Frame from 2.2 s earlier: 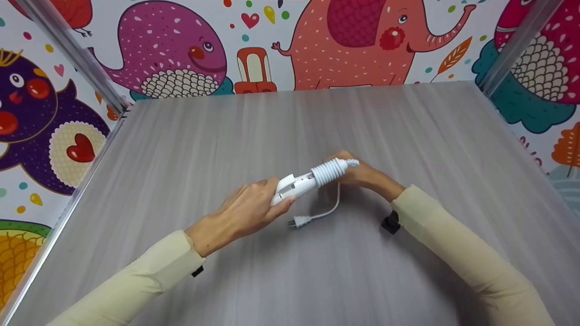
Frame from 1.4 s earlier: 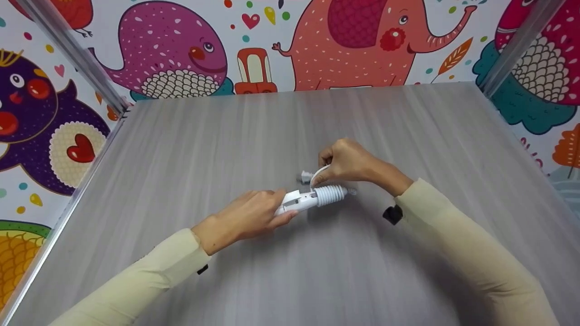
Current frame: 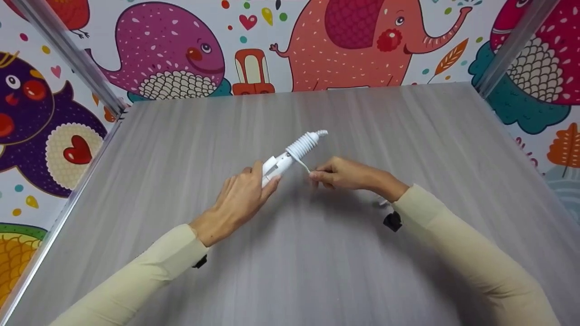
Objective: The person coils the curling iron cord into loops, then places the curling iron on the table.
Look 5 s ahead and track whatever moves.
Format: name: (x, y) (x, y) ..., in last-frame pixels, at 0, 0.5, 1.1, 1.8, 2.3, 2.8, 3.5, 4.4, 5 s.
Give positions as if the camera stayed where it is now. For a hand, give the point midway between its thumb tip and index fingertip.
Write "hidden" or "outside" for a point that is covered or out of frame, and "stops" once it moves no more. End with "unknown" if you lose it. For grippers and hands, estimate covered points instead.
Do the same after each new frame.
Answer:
white curling iron with cord: (278, 167) (284, 174) (292, 187) (294, 194) (282, 184) (274, 176) (276, 178) (285, 189) (293, 201)
left hand: (270, 182) (275, 188) (282, 201) (285, 206) (271, 194) (267, 188) (268, 191) (278, 202) (286, 212)
right hand: (312, 186) (314, 183) (320, 171) (310, 168) (302, 172) (304, 185) (304, 201) (315, 194) (312, 189)

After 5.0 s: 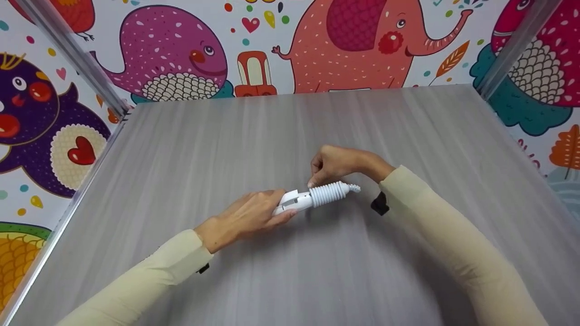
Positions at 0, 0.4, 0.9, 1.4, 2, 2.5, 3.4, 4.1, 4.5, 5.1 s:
white curling iron with cord: (295, 202) (293, 201) (287, 191) (285, 186) (291, 181) (298, 184) (308, 161) stops
left hand: (288, 212) (289, 210) (282, 199) (279, 195) (284, 192) (294, 192) (305, 167) (303, 165) (297, 166) (291, 164)
right hand: (314, 189) (307, 187) (306, 183) (306, 186) (298, 191) (304, 190) (314, 163) (316, 160) (320, 159) (324, 158)

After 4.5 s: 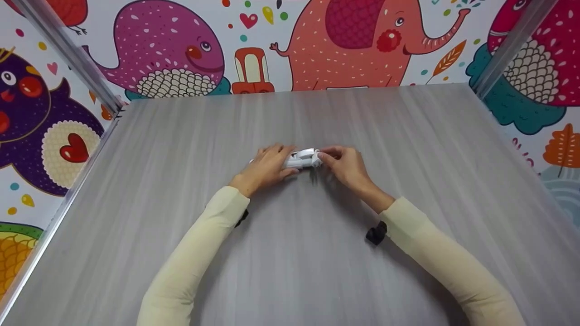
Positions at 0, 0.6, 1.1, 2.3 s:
right hand: (318, 157) (323, 155) (317, 163) (311, 176)

